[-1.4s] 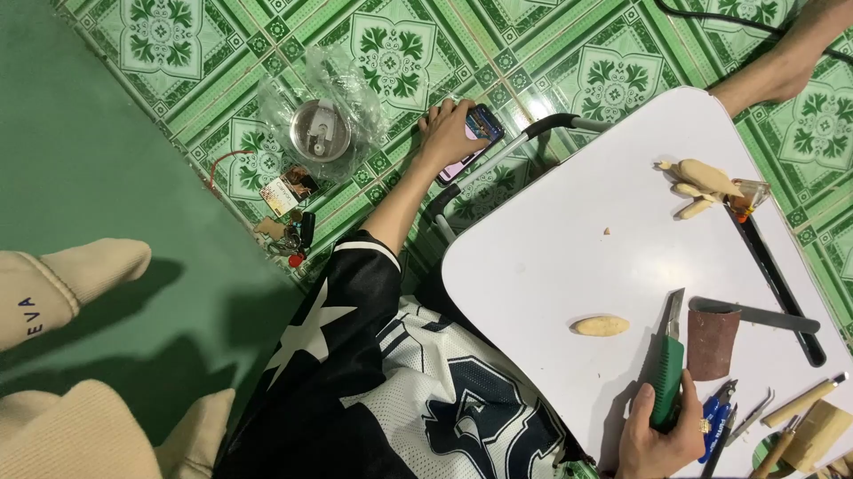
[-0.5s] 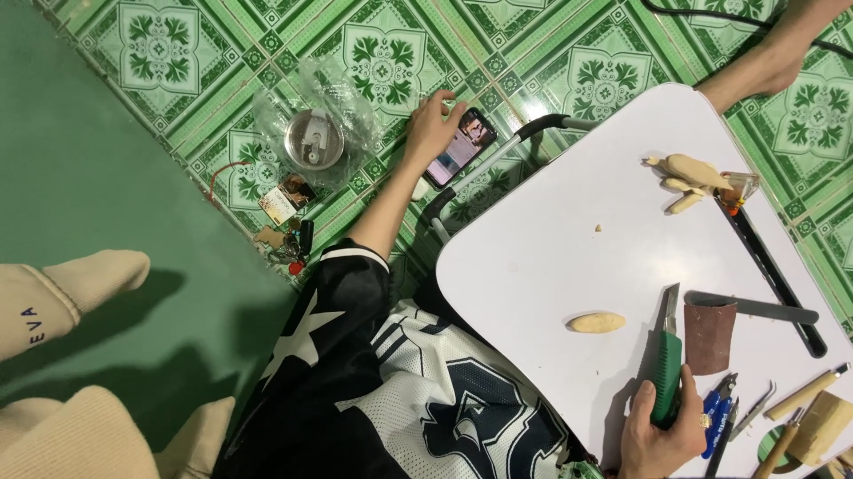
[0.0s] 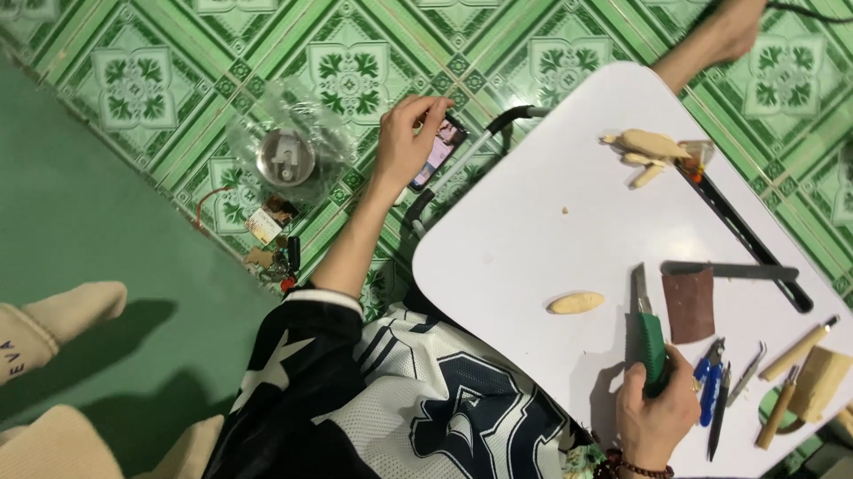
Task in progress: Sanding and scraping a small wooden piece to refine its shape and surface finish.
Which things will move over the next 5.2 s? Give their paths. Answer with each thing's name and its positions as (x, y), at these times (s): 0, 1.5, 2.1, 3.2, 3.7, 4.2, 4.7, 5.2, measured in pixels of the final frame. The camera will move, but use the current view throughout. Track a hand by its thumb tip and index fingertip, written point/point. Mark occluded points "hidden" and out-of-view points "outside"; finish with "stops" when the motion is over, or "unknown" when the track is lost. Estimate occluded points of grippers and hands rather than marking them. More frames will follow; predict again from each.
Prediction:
small oval wooden piece: (577, 303) (633, 318) (619, 294) (592, 291) stops
green utility knife: (649, 335) (646, 380) (633, 364) (597, 341) (608, 343) (590, 325) stops
left hand: (444, 104)/(452, 104) (624, 324)/(642, 293) (601, 300)/(624, 281) (573, 301)/(584, 282) (587, 311)/(595, 277) (587, 304)/(593, 280) stops
right hand: (641, 371)/(666, 350) (639, 400)/(654, 366) (628, 386)/(647, 350) (591, 363)/(612, 335) (599, 370)/(619, 339) (583, 350)/(603, 320) (581, 351)/(598, 319) (579, 352)/(594, 321)

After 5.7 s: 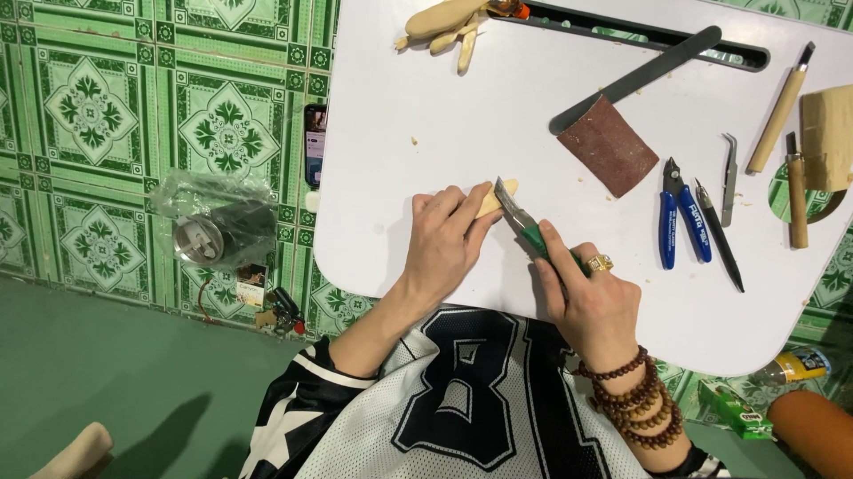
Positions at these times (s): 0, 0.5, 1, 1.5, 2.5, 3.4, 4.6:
small oval wooden piece: (494, 198) (495, 200) (491, 200) (491, 189) (495, 168) (495, 170) (504, 168)
green utility knife: (532, 233) (530, 231) (518, 223) (533, 220) (561, 208) (563, 215) (554, 220)
left hand: (502, 212)/(491, 184) (502, 214)/(492, 186) (499, 213)/(488, 187) (503, 200)/(495, 175) (490, 187)/(493, 156) (482, 183)/(489, 161) (488, 186)/(497, 158)
right hand: (541, 260)/(538, 223) (538, 260)/(537, 223) (528, 252)/(528, 215) (540, 239)/(547, 203) (554, 232)/(582, 191) (556, 235)/(573, 201) (552, 240)/(562, 209)

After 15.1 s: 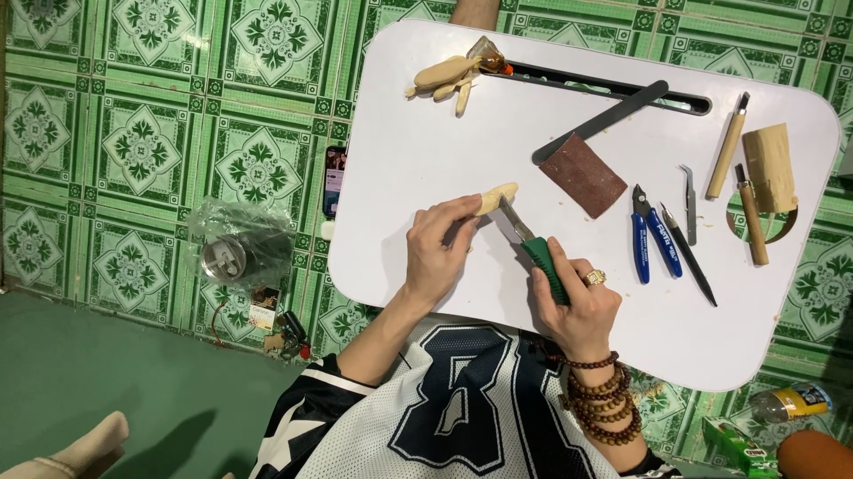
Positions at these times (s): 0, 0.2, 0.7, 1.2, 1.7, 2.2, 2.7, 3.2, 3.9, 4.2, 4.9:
green utility knife: (536, 249) (536, 249) (548, 248) (540, 249) (545, 250) (537, 254) (532, 256) (524, 263) (532, 251) stops

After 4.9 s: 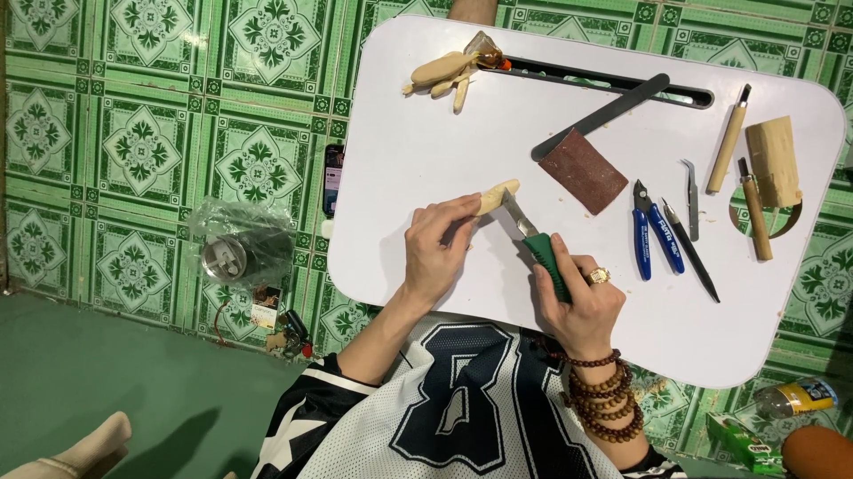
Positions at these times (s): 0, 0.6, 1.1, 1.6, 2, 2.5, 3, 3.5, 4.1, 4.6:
green utility knife: (538, 246) (540, 249) (536, 251) (544, 247) (536, 251) (535, 251) (536, 253) (561, 243) (548, 248) (563, 241)
left hand: (476, 218)/(481, 204) (474, 216)/(476, 203) (476, 216)/(477, 203) (477, 216)/(479, 203) (475, 216)/(475, 202) (473, 215)/(475, 199) (473, 214)/(475, 198) (474, 213)/(477, 199) (478, 215)/(480, 200) (505, 223)/(488, 185)
right hand: (537, 263)/(549, 238) (540, 267)/(549, 241) (537, 269)/(544, 242) (543, 265)/(554, 239) (538, 269)/(547, 242) (537, 271)/(545, 245) (539, 271)/(547, 246) (560, 264)/(572, 239) (546, 266)/(558, 240) (561, 262)/(574, 233)

